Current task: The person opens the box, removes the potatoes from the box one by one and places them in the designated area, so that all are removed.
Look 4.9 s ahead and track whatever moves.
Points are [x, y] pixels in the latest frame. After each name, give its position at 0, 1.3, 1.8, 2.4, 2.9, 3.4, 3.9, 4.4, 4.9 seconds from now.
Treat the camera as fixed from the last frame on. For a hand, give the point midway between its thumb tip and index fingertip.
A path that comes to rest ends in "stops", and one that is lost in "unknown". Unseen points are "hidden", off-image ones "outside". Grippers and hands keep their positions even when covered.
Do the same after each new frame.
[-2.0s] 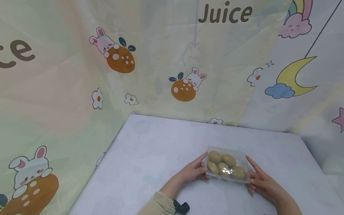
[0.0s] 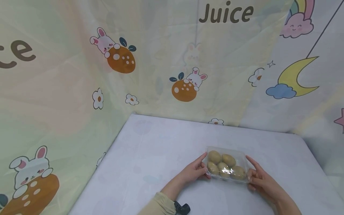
clear plastic clamshell box: [227, 164] [227, 164] [227, 163] [227, 162] [227, 159] [227, 154] stops
right hand: [250, 168] [251, 165] [250, 167] [251, 159] [251, 155] [250, 147] [247, 141] [245, 138] [243, 140]

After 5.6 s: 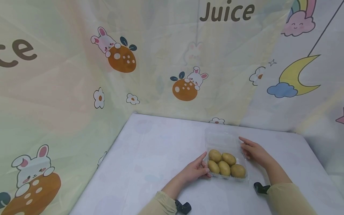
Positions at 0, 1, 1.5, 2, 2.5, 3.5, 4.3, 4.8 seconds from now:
left hand: [210, 162] [210, 162] [210, 162] [209, 162] [210, 162] [217, 147] [229, 153] [232, 156]
right hand: [242, 142] [249, 149] [248, 153] stops

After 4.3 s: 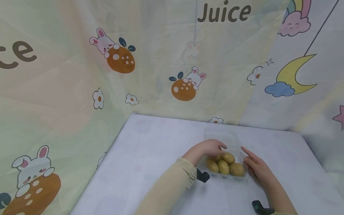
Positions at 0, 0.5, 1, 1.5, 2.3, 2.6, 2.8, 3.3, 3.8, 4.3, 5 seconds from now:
small yellow potato: [228, 158] [228, 158] [231, 158] [232, 158] [231, 158] [230, 158] [230, 157] [226, 152] [211, 144] [195, 145] [191, 151]
left hand: [228, 153] [230, 155] [231, 158] [235, 157] [235, 157] [235, 157] [235, 156] [229, 151] [213, 143] [197, 144] [193, 151]

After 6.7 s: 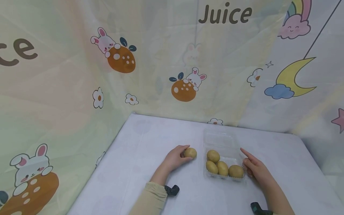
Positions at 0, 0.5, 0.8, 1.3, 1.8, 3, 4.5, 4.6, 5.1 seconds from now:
left hand: [192, 153] [193, 153] [193, 154] [193, 152] [194, 152] [217, 151] [216, 154] [215, 153] [220, 157]

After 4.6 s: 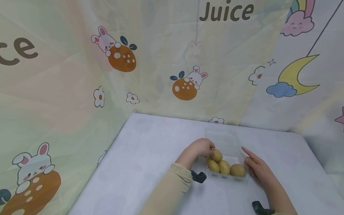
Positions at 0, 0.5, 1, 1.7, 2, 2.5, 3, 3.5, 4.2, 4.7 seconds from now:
small yellow potato: [216, 155] [218, 156] [218, 156] [218, 156] [218, 156] [218, 156] [218, 152] [212, 146] [192, 144] [182, 146]
left hand: [217, 152] [221, 156] [221, 156] [221, 156] [221, 156] [221, 155] [221, 153] [216, 148] [196, 144] [185, 146]

